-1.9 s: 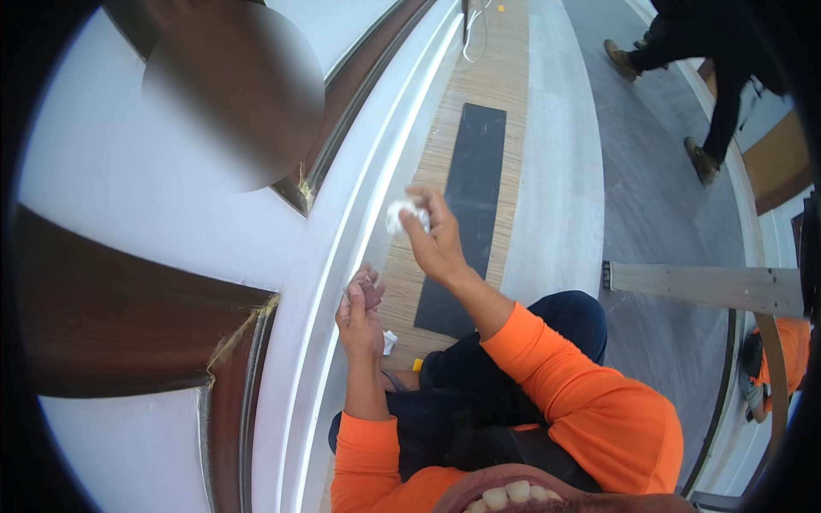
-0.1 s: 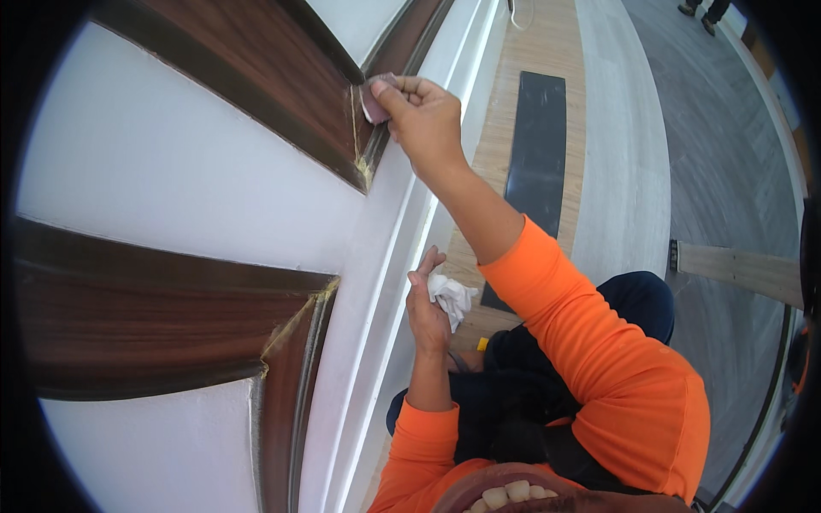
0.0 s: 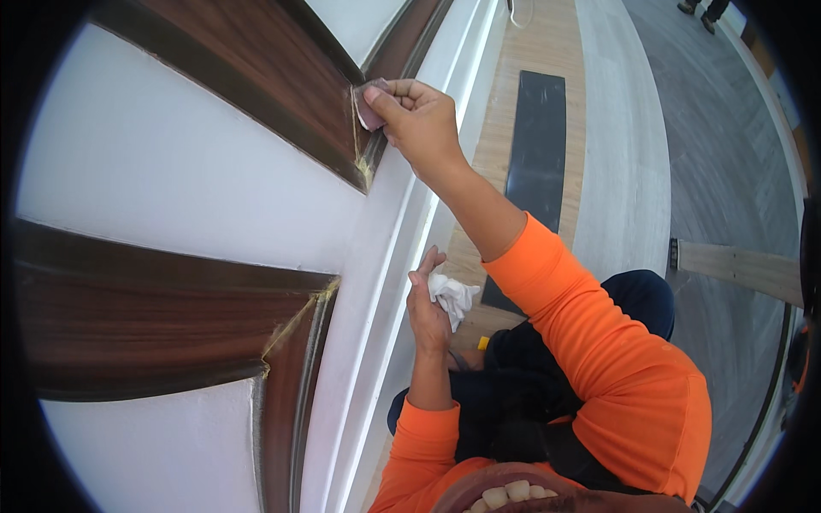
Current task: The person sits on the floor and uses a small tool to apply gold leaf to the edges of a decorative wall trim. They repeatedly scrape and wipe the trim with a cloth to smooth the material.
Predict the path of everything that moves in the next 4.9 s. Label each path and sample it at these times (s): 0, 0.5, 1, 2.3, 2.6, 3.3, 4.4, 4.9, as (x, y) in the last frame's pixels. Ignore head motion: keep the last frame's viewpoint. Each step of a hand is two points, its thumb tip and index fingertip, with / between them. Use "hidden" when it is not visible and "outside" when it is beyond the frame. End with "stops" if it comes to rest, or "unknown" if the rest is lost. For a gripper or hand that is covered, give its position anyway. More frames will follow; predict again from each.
small maroon piece of sandpaper: (369, 106) (379, 100) (375, 104) (393, 104) (384, 143) (375, 143) (360, 161) (356, 170)
right hand: (373, 90)/(374, 94) (374, 92)/(376, 95) (376, 87)/(378, 91) (374, 114)/(382, 116) (366, 161)/(376, 156) (365, 166)/(369, 157) (353, 180)/(352, 177) (356, 185)/(356, 176)

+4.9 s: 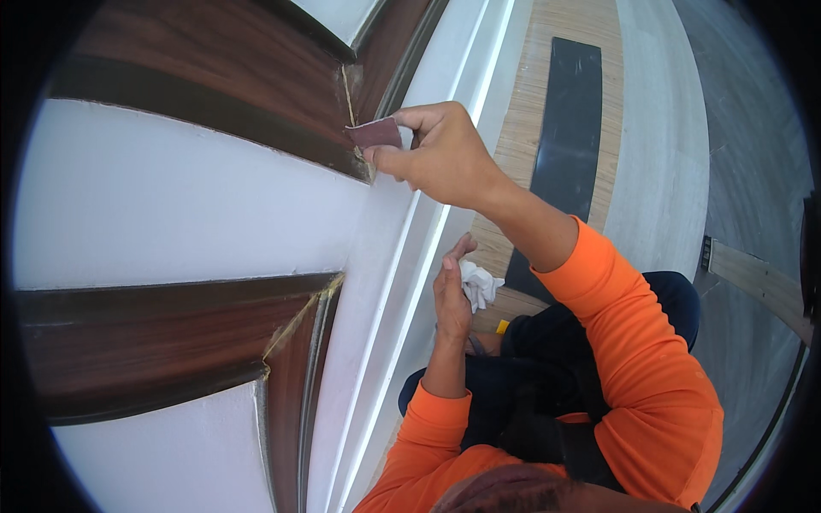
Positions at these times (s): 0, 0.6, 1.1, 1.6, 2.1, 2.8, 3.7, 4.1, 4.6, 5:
small maroon piece of sandpaper: (375, 133) (372, 144) (382, 139) (391, 138) (395, 136) (466, 185) (510, 277) (372, 357) hidden hidden
crumpled white cloth: (480, 285) (484, 291) (485, 293) (487, 297) (488, 297) (486, 300) (527, 286) (741, 224) (753, 250) (768, 212)
left hand: (441, 256)/(466, 237) (443, 261)/(468, 242) (447, 264)/(474, 246) (448, 266)/(477, 250) (449, 268)/(478, 250) (453, 266)/(465, 247) (489, 288)/(508, 254) (362, 374)/(369, 357) (439, 395)/(429, 379) (449, 368)/(431, 354)
right hand: (375, 152)/(375, 140) (374, 160)/(375, 153) (378, 167)/(379, 158) (384, 165)/(384, 159) (386, 164)/(388, 158) (453, 199)/(455, 190) (519, 305)/(523, 273) (737, 218)/(738, 201) (753, 260)/(755, 251) (773, 235)/(774, 223)

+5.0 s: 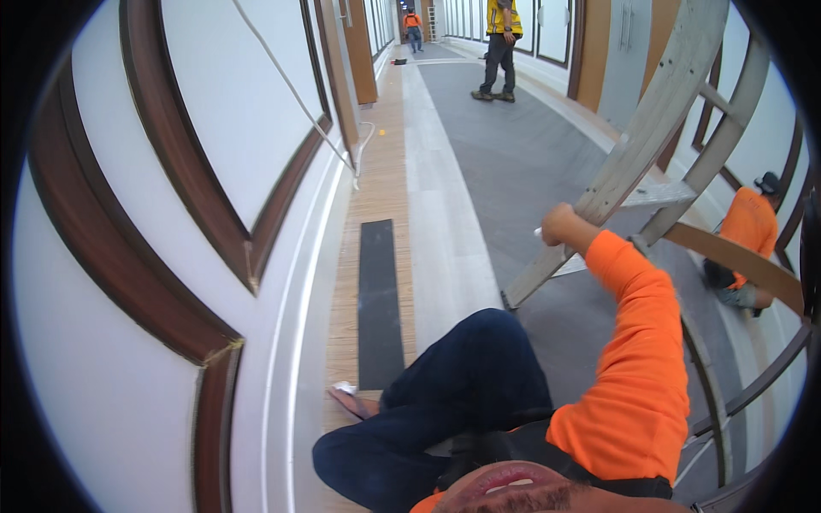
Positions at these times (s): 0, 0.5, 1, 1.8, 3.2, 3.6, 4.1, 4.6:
small maroon piece of sandpaper: hidden hidden hidden (287, 393) (357, 336) (358, 336) (352, 343) (354, 328)
crumpled white cloth: (539, 232) (575, 246) (559, 238) (423, 12) (398, 316) (396, 316) (391, 317) (387, 305)
left hand: (359, 470)/(342, 467) outside outside (311, 413)/(278, 397) (359, 336)/(356, 336) (359, 338)/(357, 338) (354, 344)/(352, 346) (356, 329)/(351, 326)
right hand: (550, 240)/(551, 233) (586, 246)/(587, 245) (577, 244)/(578, 242) (446, 18)/outside (397, 328)/(397, 314) (397, 322)/(397, 316) (401, 321)/(392, 318) (394, 310)/(384, 305)

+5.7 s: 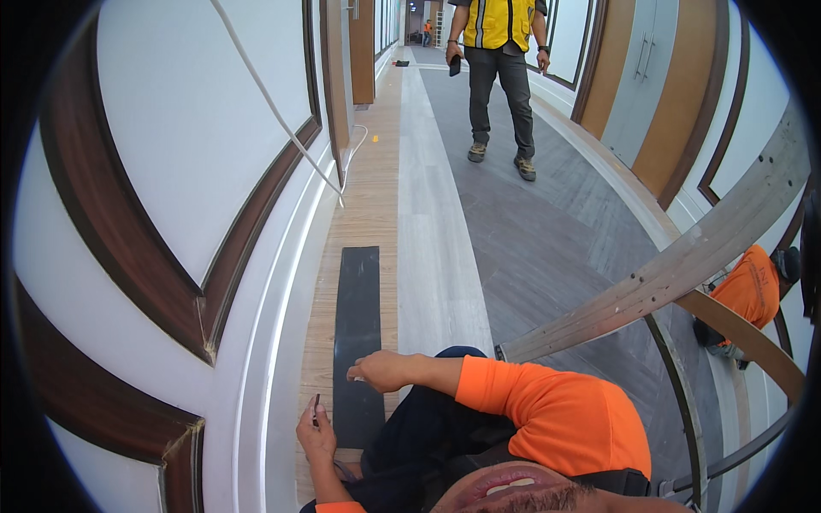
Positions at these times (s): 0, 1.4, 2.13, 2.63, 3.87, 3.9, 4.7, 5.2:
small maroon piece of sandpaper: (316, 407) (320, 418) (317, 404) (315, 410) (316, 420) (317, 419) (323, 419) (319, 435)
crumpled white cloth: (357, 378) (566, 250) (371, 381) (363, 372) (369, 325) (379, 313) (370, 353) (368, 370)
left hand: (317, 406)/(315, 398) (322, 418)/(320, 409) (318, 409)/(315, 400) (322, 406)/(316, 402) (328, 415)/(317, 409) (329, 415)/(318, 409) (338, 420)/(319, 411) (335, 437)/(317, 429)
right hand: (372, 381)/(352, 376) (565, 299)/(588, 239) (375, 392)/(370, 385) (365, 379)/(365, 374) (360, 326)/(358, 307) (363, 312)/(365, 294) (372, 364)/(367, 347) (414, 365)/(383, 348)

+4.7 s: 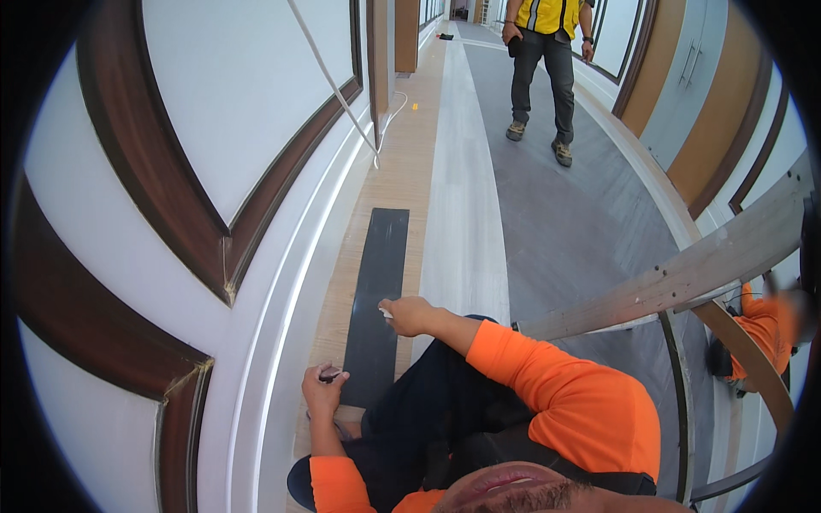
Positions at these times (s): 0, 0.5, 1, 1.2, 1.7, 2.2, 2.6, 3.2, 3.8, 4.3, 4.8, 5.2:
small maroon piece of sandpaper: (330, 374) (323, 390) (336, 395) (338, 396) (331, 388) (333, 383) (327, 375) (343, 384) (352, 386) stops
crumpled white cloth: (386, 313) (382, 327) (374, 358) (366, 365) (354, 375) (355, 355) (349, 366) (263, 255) (225, 290) (229, 286) stops
left hand: (345, 377)/(327, 367) (340, 394)/(322, 384) (350, 401)/(334, 389) (352, 392)/(345, 399) (342, 391)/(327, 379) (343, 385)/(326, 370) (339, 378)/(323, 362) (356, 379)/(342, 375) (361, 382)/(351, 373) stops
right hand: (387, 324)/(384, 307) (428, 330)/(400, 310) (351, 360)/(335, 353) (358, 379)/(324, 366) (371, 379)/(346, 378) (364, 357)/(344, 349) (354, 367)/(346, 361) (261, 262)/(260, 249) (234, 298)/(228, 290) (243, 293)/(236, 287) (239, 294)/(230, 283) (248, 297)/(228, 290)

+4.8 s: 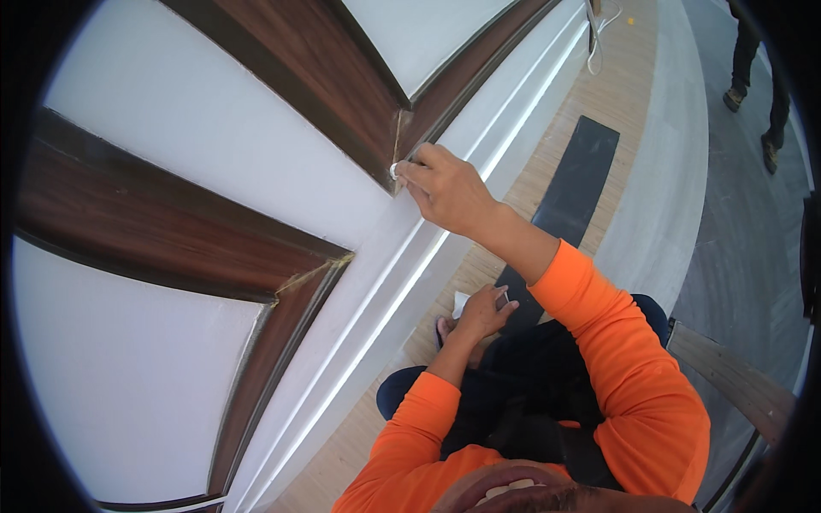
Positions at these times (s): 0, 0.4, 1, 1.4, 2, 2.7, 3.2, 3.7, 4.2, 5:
crumpled white cloth: (396, 171) (400, 167) (399, 163) (398, 163) (398, 164) (400, 160) (400, 169) (399, 167) (401, 164) (408, 158)

